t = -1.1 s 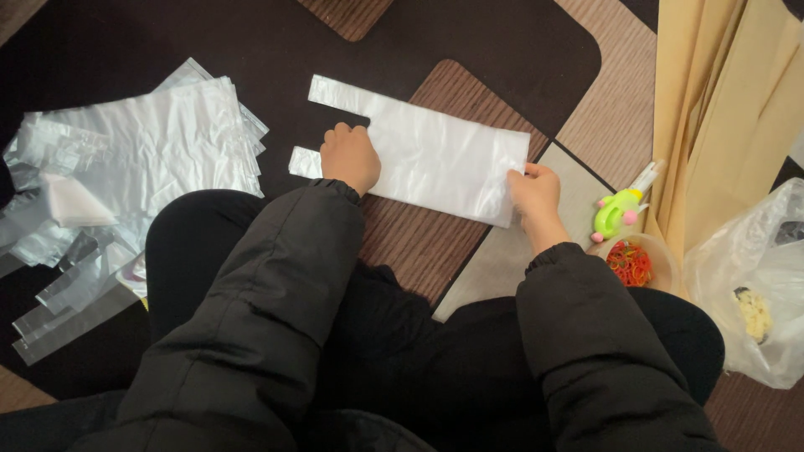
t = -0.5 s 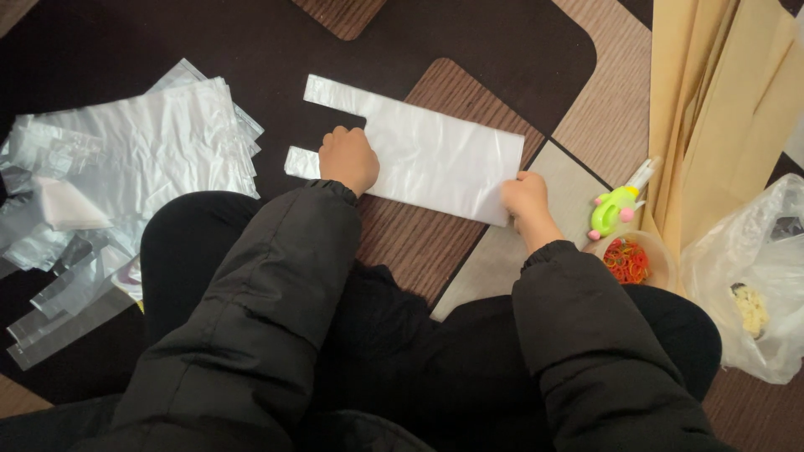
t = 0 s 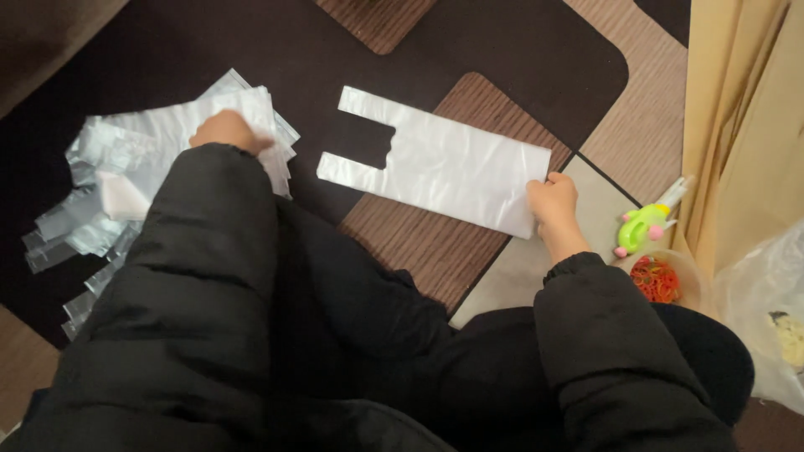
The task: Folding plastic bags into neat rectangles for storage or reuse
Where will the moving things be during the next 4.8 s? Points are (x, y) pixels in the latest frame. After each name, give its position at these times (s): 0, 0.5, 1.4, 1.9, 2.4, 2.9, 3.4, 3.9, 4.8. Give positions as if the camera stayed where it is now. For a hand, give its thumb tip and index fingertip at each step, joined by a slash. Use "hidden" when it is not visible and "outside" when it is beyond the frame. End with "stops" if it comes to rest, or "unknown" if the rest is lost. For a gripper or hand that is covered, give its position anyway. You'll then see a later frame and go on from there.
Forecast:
translucent plastic bag with handles: (201, 136) (202, 140) (433, 150) (439, 153) (434, 160) (434, 158) (434, 159) (452, 167) (457, 167)
left hand: (267, 145)/(241, 141) (259, 129)/(242, 130) (422, 165)/(421, 143) (414, 157)/(433, 140) (351, 110)/(341, 70) (383, 151)/(357, 140) (353, 149)/(344, 147) (376, 181)/(354, 182) (375, 158)/(377, 155)
right hand: (532, 192)/(548, 184) (525, 175)/(544, 163) (499, 167)/(500, 168) (508, 182)/(510, 176) (515, 190)/(512, 185) (518, 206)/(545, 190) (527, 194)/(548, 178) (548, 194)/(553, 179) (549, 196)/(554, 183)

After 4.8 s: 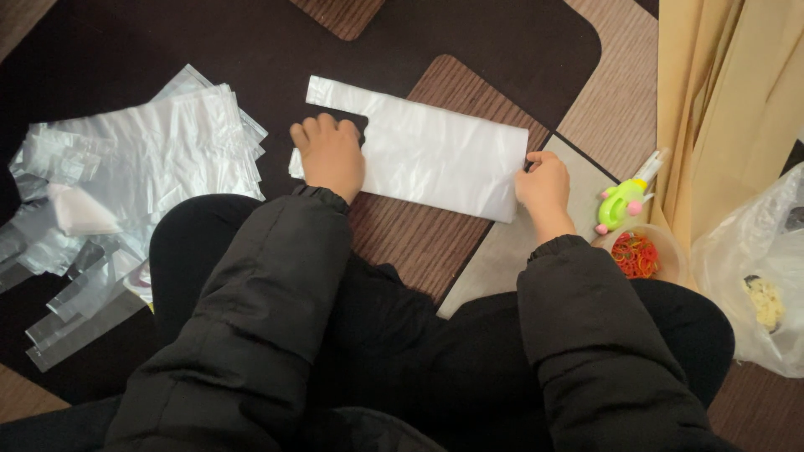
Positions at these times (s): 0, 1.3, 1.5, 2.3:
left hand: (345, 149)/(347, 145) (358, 169)/(353, 161) (358, 172)/(356, 166) (246, 165)/(214, 161)
right hand: (525, 177)/(529, 163) (506, 209)/(519, 197) (500, 210)/(519, 202) (539, 174)/(562, 184)

